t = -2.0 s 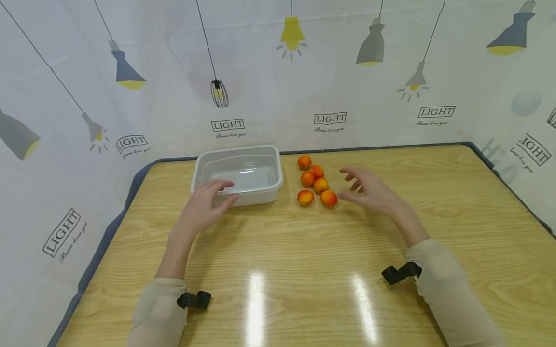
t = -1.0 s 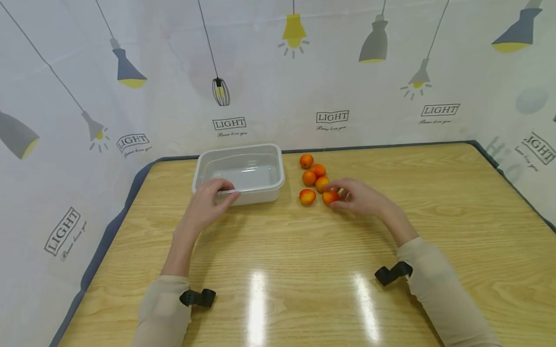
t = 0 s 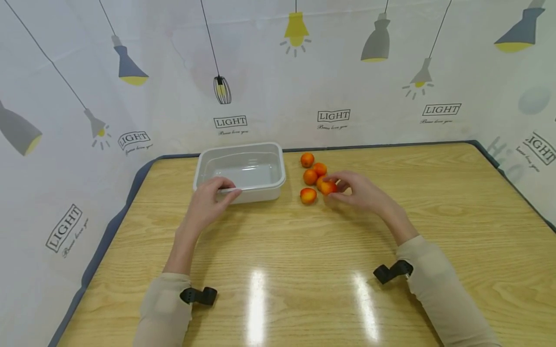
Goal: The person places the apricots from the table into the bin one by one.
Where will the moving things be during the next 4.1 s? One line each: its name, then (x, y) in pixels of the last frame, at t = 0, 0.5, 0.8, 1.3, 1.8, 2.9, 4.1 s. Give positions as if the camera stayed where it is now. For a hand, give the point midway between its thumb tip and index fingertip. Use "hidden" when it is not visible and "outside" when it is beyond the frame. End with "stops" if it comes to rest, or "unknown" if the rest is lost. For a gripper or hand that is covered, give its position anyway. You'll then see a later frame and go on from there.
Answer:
orange-red apricot: (328, 188) (321, 179) (314, 176) (303, 169) (295, 163) (266, 162) (243, 187)
right hand: (326, 188) (317, 181) (312, 177) (301, 172) (293, 166) (265, 163) (257, 167)

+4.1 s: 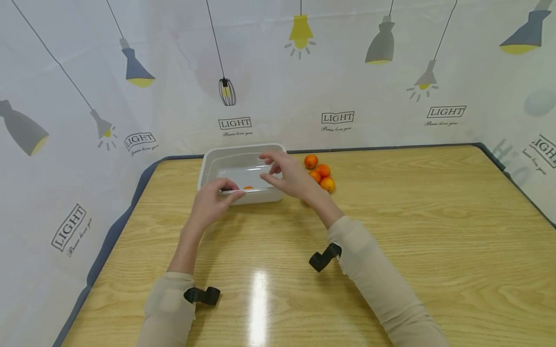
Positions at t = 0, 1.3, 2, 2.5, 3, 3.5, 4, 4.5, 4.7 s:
right hand: (262, 168) (275, 169) (288, 169) (295, 170) (304, 172) (314, 171) (322, 174) (324, 179) (323, 181)

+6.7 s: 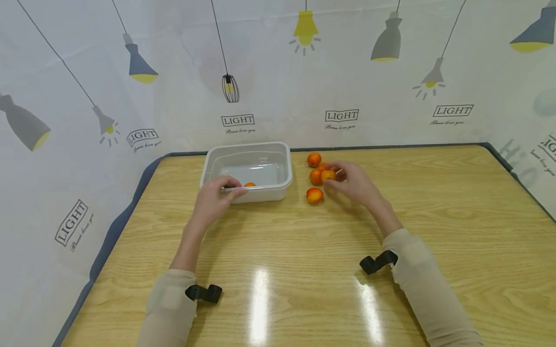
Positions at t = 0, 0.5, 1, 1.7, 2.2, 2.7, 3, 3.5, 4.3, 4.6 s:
yellow-orange apricot: (328, 175) (321, 170) (311, 167) (293, 168) (281, 170) (276, 168) stops
right hand: (324, 175) (317, 170) (307, 166) (290, 167) (279, 170) (277, 168) (280, 168) (285, 168) (295, 171) (298, 173)

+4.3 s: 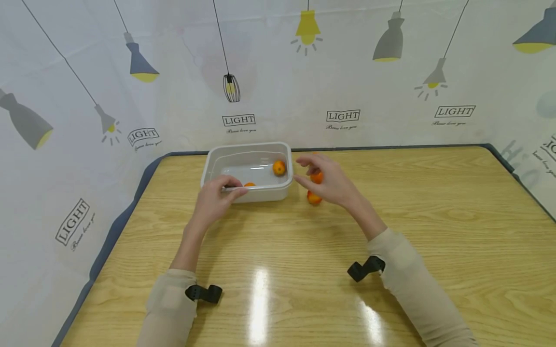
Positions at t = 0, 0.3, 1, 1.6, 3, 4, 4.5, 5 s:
red-yellow apricot: (314, 198) (314, 198) (314, 198) (314, 198) (315, 193) (313, 178) (304, 172) (298, 168)
right hand: (296, 171) (299, 173) (307, 181) (312, 188) (312, 193) (309, 178) (302, 173) (295, 169)

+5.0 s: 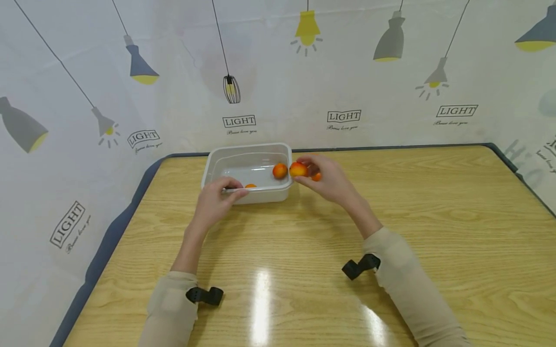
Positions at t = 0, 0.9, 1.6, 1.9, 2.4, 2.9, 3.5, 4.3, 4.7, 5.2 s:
red-yellow apricot: (298, 170) (284, 167) (279, 168) (279, 169) (265, 187) stops
right hand: (296, 171) (283, 166) (278, 169) (278, 168) (278, 169) (283, 167) (290, 163) (306, 154) (313, 153) (320, 153)

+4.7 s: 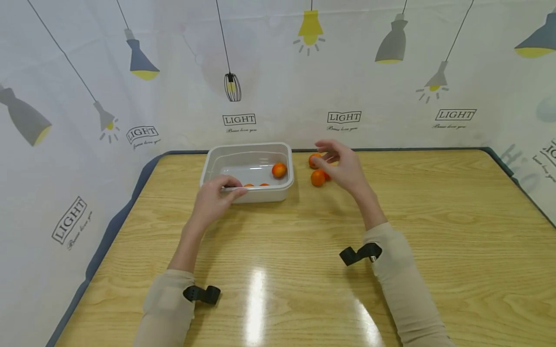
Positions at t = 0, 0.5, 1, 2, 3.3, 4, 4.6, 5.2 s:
deep orange apricot: (328, 174) (328, 174) (328, 174) (327, 171) (330, 171) (326, 158) (313, 155) (298, 157)
right hand: (313, 153) (320, 154) (324, 158) (327, 170) (325, 171) (322, 159) (310, 155) (296, 158)

